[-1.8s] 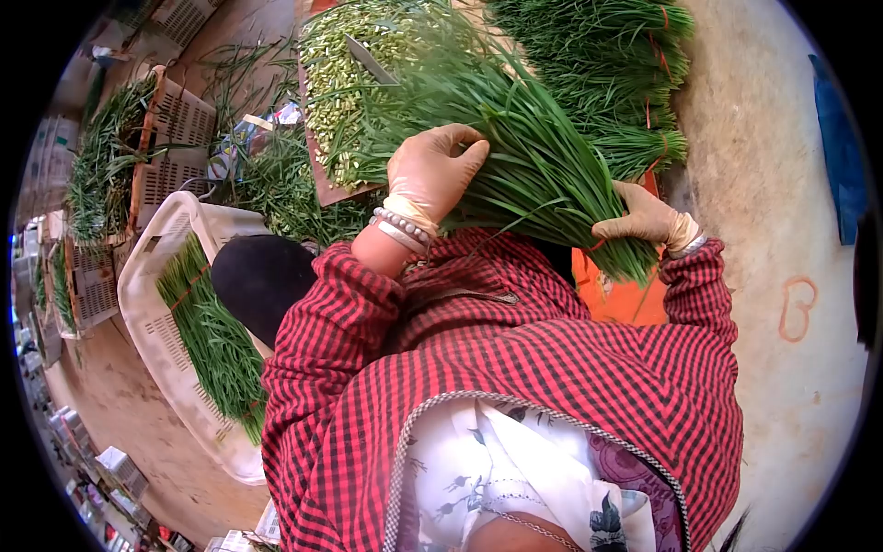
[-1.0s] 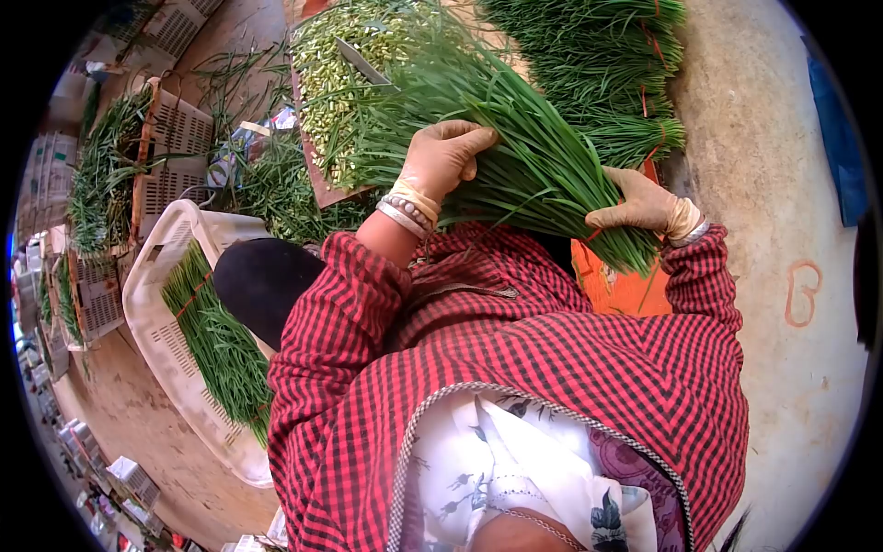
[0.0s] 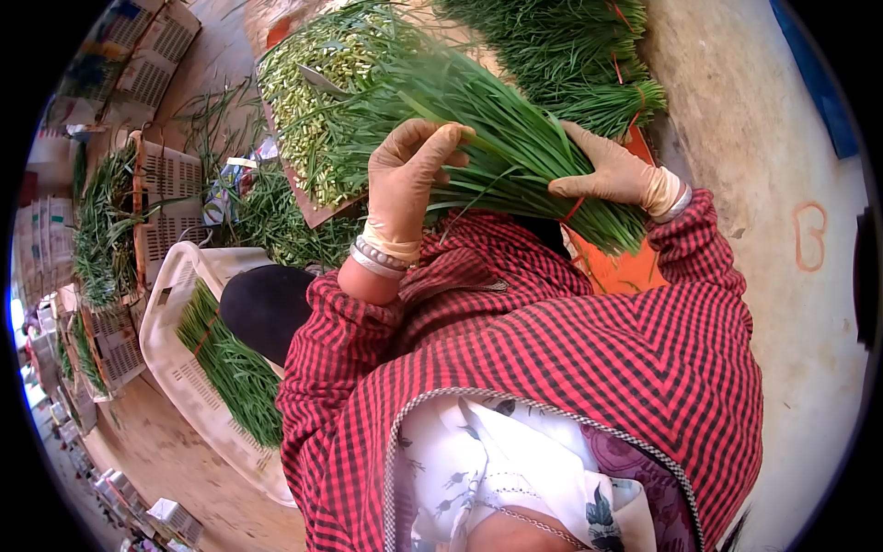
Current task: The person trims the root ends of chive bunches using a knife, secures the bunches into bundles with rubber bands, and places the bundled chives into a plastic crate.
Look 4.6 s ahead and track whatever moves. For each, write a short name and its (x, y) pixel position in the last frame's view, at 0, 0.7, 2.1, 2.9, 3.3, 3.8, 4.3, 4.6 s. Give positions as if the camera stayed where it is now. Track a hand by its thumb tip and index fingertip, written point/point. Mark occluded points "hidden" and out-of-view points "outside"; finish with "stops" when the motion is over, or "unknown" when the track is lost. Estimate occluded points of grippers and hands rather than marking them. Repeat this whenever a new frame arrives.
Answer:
chive bundle with red band: (504, 145) (496, 139) (421, 162) (432, 172) (439, 169) (411, 168) (430, 170) (416, 175)
left hand: (452, 131)/(458, 132) (503, 178)/(482, 120) (395, 147)/(420, 136) (402, 170)/(419, 158) (407, 185)/(428, 173) (383, 176)/(412, 166) (392, 182)/(419, 170) (393, 187)/(417, 174)
right hand: (556, 196)/(544, 135) (584, 133)/(583, 132) (442, 206)/(437, 109) (417, 161)/(426, 89) (451, 101)/(466, 41) (437, 189)/(428, 177) (397, 64)/(388, 43) (404, 157)/(404, 145)

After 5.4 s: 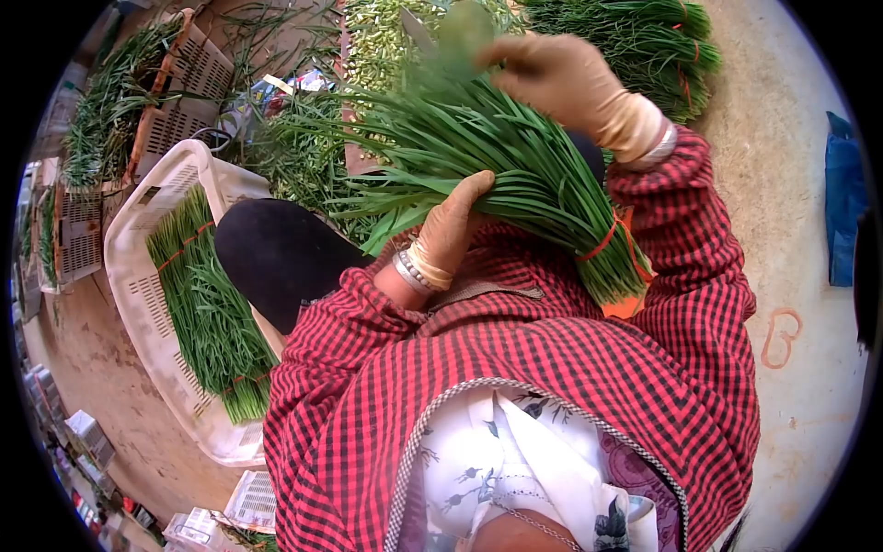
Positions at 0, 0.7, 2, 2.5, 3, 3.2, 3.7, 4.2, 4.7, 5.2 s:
chive bundle with red band: (517, 168) (524, 175) (497, 151) (491, 166) (301, 116) (154, 215) (158, 432) (214, 444) (222, 439) (203, 398)
left hand: (481, 175)/(505, 175) (506, 197)/(512, 172) (390, 90)/(408, 77) (348, 99)/(369, 86) (308, 143)/(358, 99) (131, 237)/(149, 193) (165, 450)/(164, 431) (216, 454)/(218, 442) (222, 456)/(224, 447) (211, 422)/(213, 408)
right hand: (495, 79)/(483, 58) (475, 19)/outside (613, 264)/(590, 166) (628, 257)/(608, 163) (406, 155)/(394, 104) (248, 293)/(209, 195) (237, 188)/(230, 177) (195, 266)/(197, 256) (206, 274)/(208, 264) (182, 197)/(187, 195)

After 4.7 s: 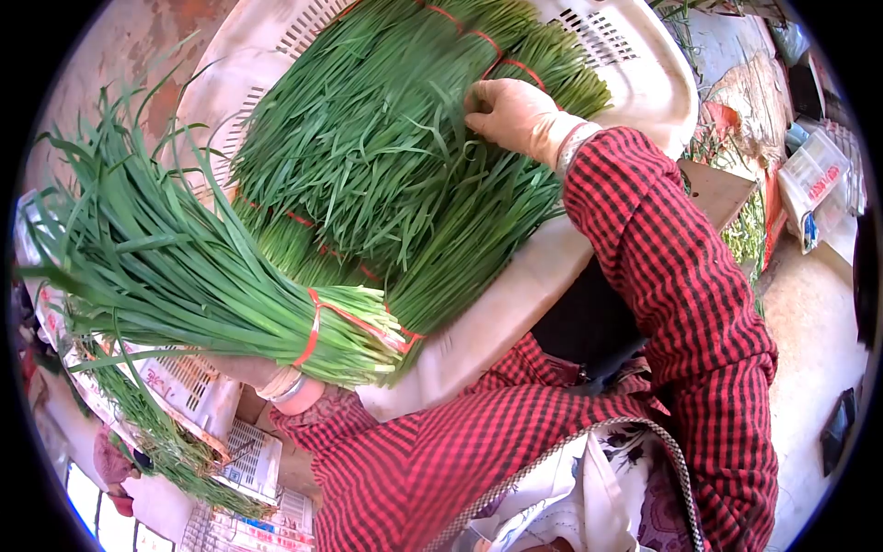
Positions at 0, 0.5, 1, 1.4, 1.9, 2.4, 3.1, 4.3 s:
chive bundle with red band: (207, 283) (258, 229) (259, 220) (281, 178) (294, 197) (304, 199) (320, 216) (425, 223)
left hand: (197, 322)/(194, 290) (251, 291)/(256, 255) (273, 280)/(222, 245) (299, 263)/(204, 226) (275, 243)/(209, 210) (306, 260)/(266, 210) (313, 280)/(289, 242) (402, 212)/(380, 195)
right hand: (470, 120)/(471, 107) (574, 50)/(568, 51) (485, 104)/(478, 105) (702, 94)/(694, 90) (546, 161)/(519, 138) (543, 125)/(526, 112) (671, 124)/(655, 114) (701, 268)/(698, 244)

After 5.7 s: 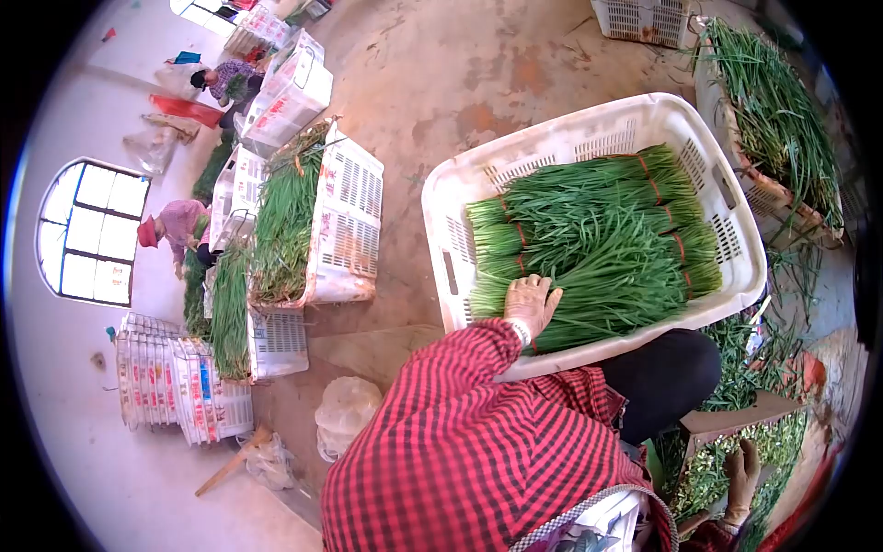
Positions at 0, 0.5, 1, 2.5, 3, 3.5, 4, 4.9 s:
chive bundle with red band: hidden hidden hidden outside outside (783, 490) (730, 407) (728, 399)
knife with wooden handle: hidden (721, 498) (721, 498) (721, 498) (721, 498) (736, 504) (726, 531) (724, 507)
left hand: (559, 292)/(546, 283) (594, 246)/(590, 229) (728, 411)/(731, 381) (733, 470)/(728, 446) unknown
right hand: (739, 450)/(743, 440) outside (534, 526)/(530, 523) outside outside (710, 514)/(711, 509) (687, 548)/(698, 546) (687, 531)/(688, 535)

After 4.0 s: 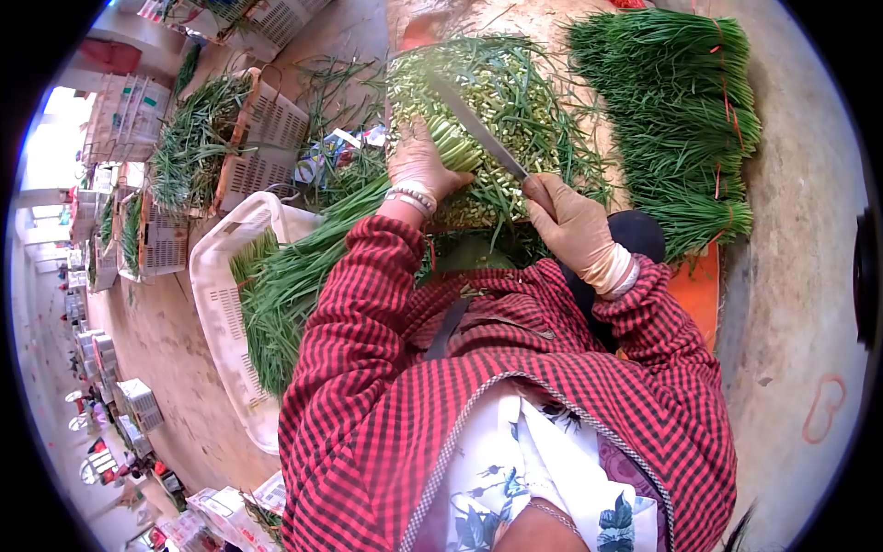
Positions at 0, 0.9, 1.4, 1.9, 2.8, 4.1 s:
chive bundle with red band: (345, 228) (353, 221) (357, 219) (364, 211) (422, 148) (408, 204)
knife with wooden handle: (497, 148) (478, 155) (481, 141) (490, 146) hidden (460, 233)
left hand: (466, 180)/(408, 116) (452, 177)/(434, 151) (459, 179)/(438, 151) (464, 183)/(440, 151) (454, 229)/(479, 172) (336, 196)/(362, 181)
right hand: (532, 206)/(534, 182) (519, 207)/(533, 198) (513, 183)/(525, 175) (525, 199)/(537, 192) (511, 138)/(457, 157) (491, 107)/(493, 103)

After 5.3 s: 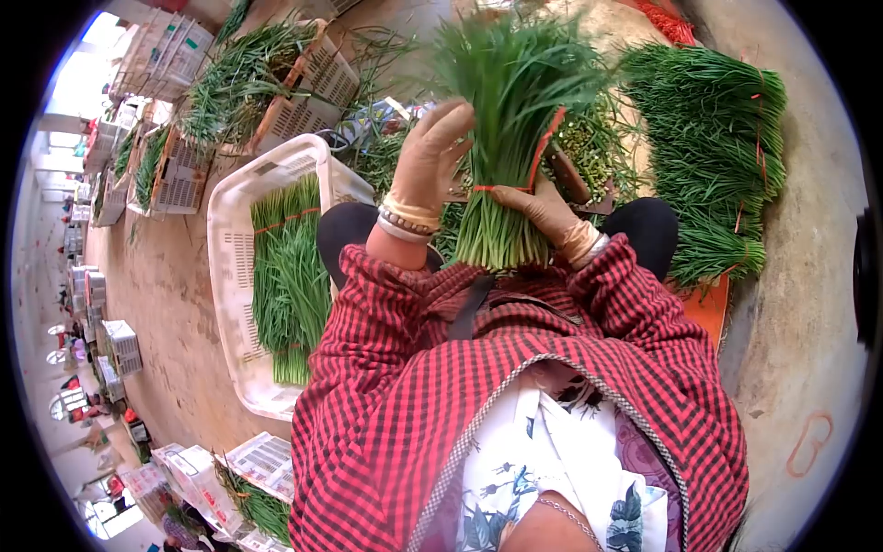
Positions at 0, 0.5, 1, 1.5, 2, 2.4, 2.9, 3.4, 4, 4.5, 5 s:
chive bundle with red band: (513, 124) (484, 143) (495, 166) (455, 141) (418, 147) (396, 148) (364, 143) (398, 149) (327, 165) (438, 133) (503, 129)
left hand: (443, 106)/(454, 104) (463, 115)/(478, 122) (439, 124)/(462, 122) (398, 117)/(424, 114) (363, 134)/(389, 123) (336, 144)/(357, 130) (310, 149)/(341, 123) (349, 151)/(381, 132) (271, 178)/(289, 152) (377, 118)/(394, 114) (441, 198)/(447, 205)
right hand: (497, 188)/(498, 163) (502, 142)/(490, 115) (566, 115)/(562, 114) (544, 153)/(531, 155) (490, 205)/(496, 200) (536, 253)/(541, 260) (481, 237)/(484, 239) (478, 242)/(485, 252) (558, 268)/(567, 262) (461, 189)/(473, 171) (525, 176)/(525, 161)

